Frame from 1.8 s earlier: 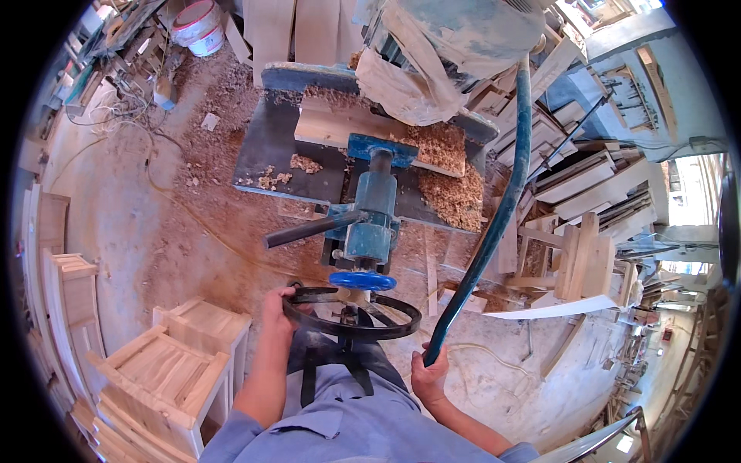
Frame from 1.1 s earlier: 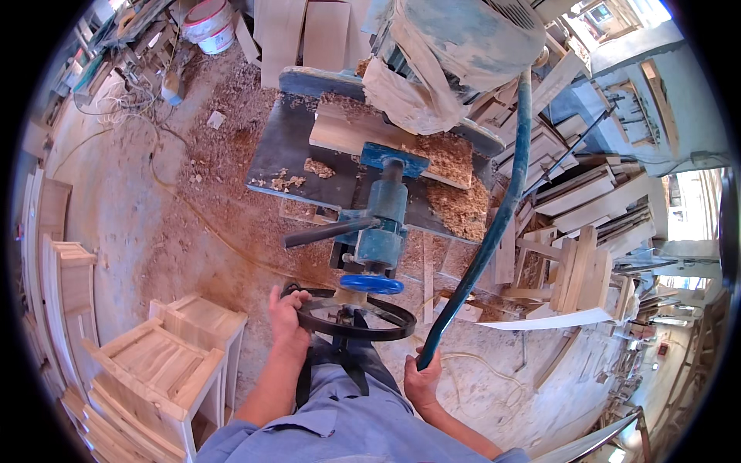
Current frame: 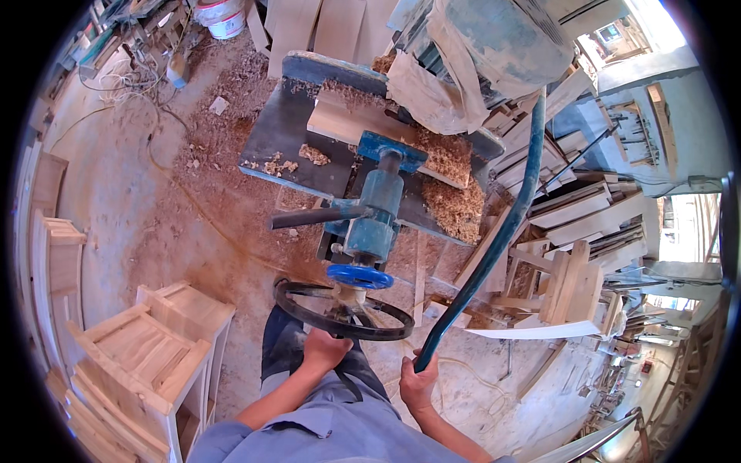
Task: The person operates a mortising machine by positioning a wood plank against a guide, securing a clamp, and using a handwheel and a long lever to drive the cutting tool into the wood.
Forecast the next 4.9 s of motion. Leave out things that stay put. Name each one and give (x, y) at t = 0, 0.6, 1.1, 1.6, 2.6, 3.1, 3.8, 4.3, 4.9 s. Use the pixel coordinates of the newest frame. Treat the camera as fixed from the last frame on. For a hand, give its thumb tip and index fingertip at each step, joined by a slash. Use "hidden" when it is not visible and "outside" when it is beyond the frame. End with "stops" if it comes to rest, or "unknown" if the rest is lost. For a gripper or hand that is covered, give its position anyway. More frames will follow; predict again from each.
large black handwheel: (344, 311) (344, 318) (351, 316) (346, 313) (345, 316) (361, 321) (336, 309) (337, 308) (348, 310)
long curved blue lever: (515, 222) (516, 222) (526, 227) (514, 227) (516, 232) (524, 243) (494, 227) (491, 224) (508, 226)
left hand: (340, 340)/(335, 339) (328, 330)/(332, 322) (324, 304)/(331, 305) (289, 287)/(289, 272) (289, 290)/(290, 279) (311, 286)/(320, 285) (291, 285)/(273, 272) (300, 290)/(274, 274) (313, 312)/(321, 306)

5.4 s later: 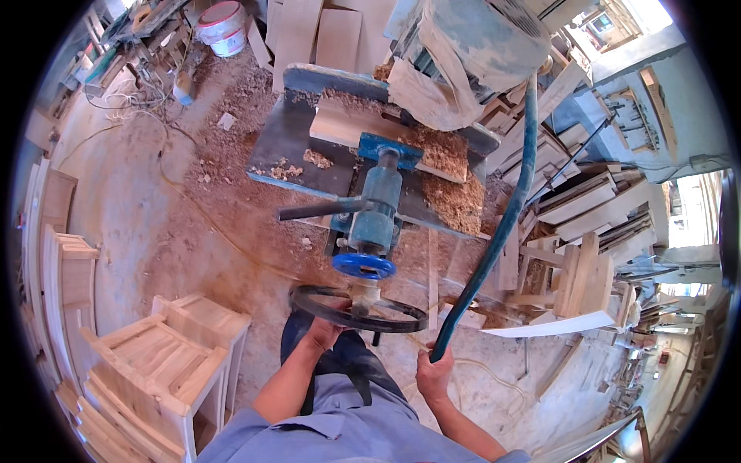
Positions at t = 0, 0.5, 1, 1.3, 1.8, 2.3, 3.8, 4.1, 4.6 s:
long curved blue lever: (512, 215) (511, 218) (501, 213) (493, 210) (507, 211) (510, 215) (511, 205) (517, 209) (515, 209)
left hand: (349, 308)/(356, 304) (299, 279)/(305, 280) (314, 291)/(297, 272) (328, 297)/(297, 276) (301, 287)/(307, 279) (303, 284)/(306, 282) (319, 296)/(335, 301) (292, 279)/(297, 281) (296, 288)/(292, 281)

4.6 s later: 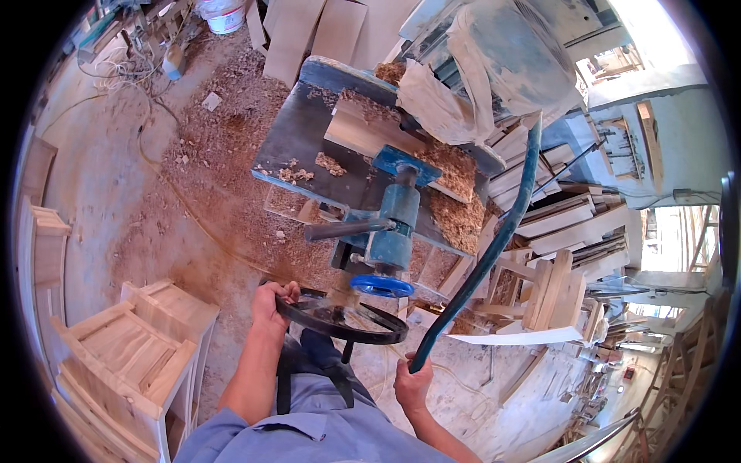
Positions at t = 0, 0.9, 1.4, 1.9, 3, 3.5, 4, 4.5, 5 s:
large black handwheel: (340, 316) (350, 321) (354, 322) (351, 319) (346, 314) stops
long curved blue lever: (508, 229) (517, 238) (520, 239) (511, 238) (501, 229) (506, 230) (508, 233) (500, 231) (496, 229)
left hand: (284, 292)/(279, 283) (297, 294)/(300, 283) (297, 297)/(296, 288) (298, 297)/(290, 283) (354, 331)/(339, 312) (353, 339)/(351, 317) (285, 288)/(292, 288) (305, 299)/(288, 282) (310, 304)/(280, 284)

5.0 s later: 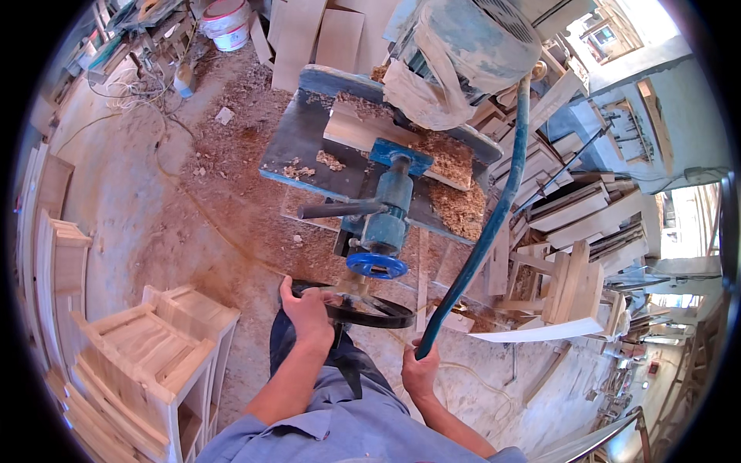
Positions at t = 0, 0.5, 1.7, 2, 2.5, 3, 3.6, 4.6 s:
long curved blue lever: (499, 214) (509, 219) (502, 220) (502, 220) (511, 224) (512, 225) (512, 222) (497, 222)
left hand: (317, 293)/(290, 276) (298, 281)/(298, 279) (311, 318)/(305, 304) (334, 323)/(351, 331) (342, 320)/(345, 317) (342, 314)/(344, 312) (375, 335)/(378, 337) (307, 307)/(308, 299)

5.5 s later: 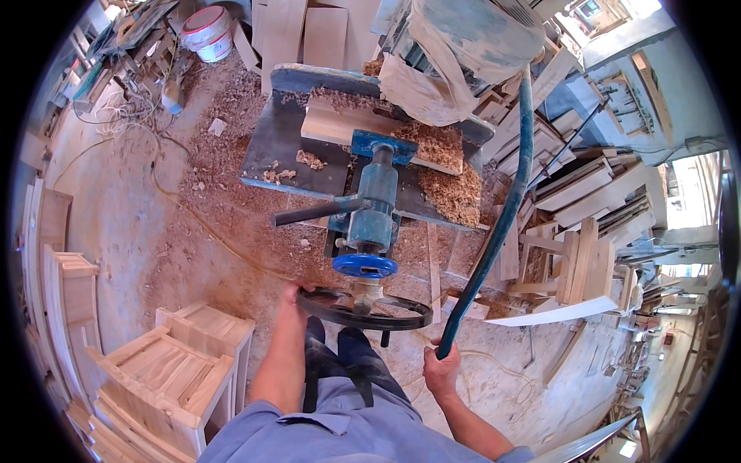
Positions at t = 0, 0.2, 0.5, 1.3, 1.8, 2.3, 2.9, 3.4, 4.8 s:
long curved blue lever: (509, 211) (508, 209) (500, 207) (504, 208) (507, 208) (503, 205) (500, 204) (497, 201) (510, 210)
left hand: (307, 285)/(317, 283) (305, 283)/(318, 279) (306, 291)/(295, 274) (314, 301)/(328, 296) (384, 317)/(386, 314) (352, 313)/(344, 305) (292, 282)/(306, 282) (295, 287)/(291, 281) (309, 283)/(322, 278)

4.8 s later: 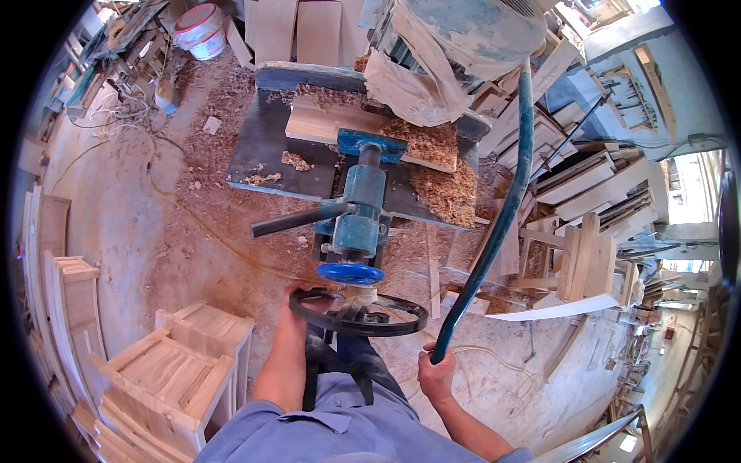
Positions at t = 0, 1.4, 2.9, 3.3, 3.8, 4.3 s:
large black handwheel: (359, 313) (344, 310) (352, 310) (355, 309) (351, 309) (340, 310)
long curved blue lever: (509, 210) (496, 202) (500, 208) (504, 207) (497, 204) (486, 200)
left hand: (303, 285)/(317, 279) (292, 296)/(278, 282) (292, 290)/(301, 289) (295, 290)/(306, 287) (296, 295)/(286, 281) (335, 304)/(310, 292)
right hand: (422, 355)/(425, 352) (408, 354)/(412, 351) (417, 355)/(421, 351) (419, 355)/(422, 351) (414, 352)/(419, 348) (404, 350)/(409, 347)

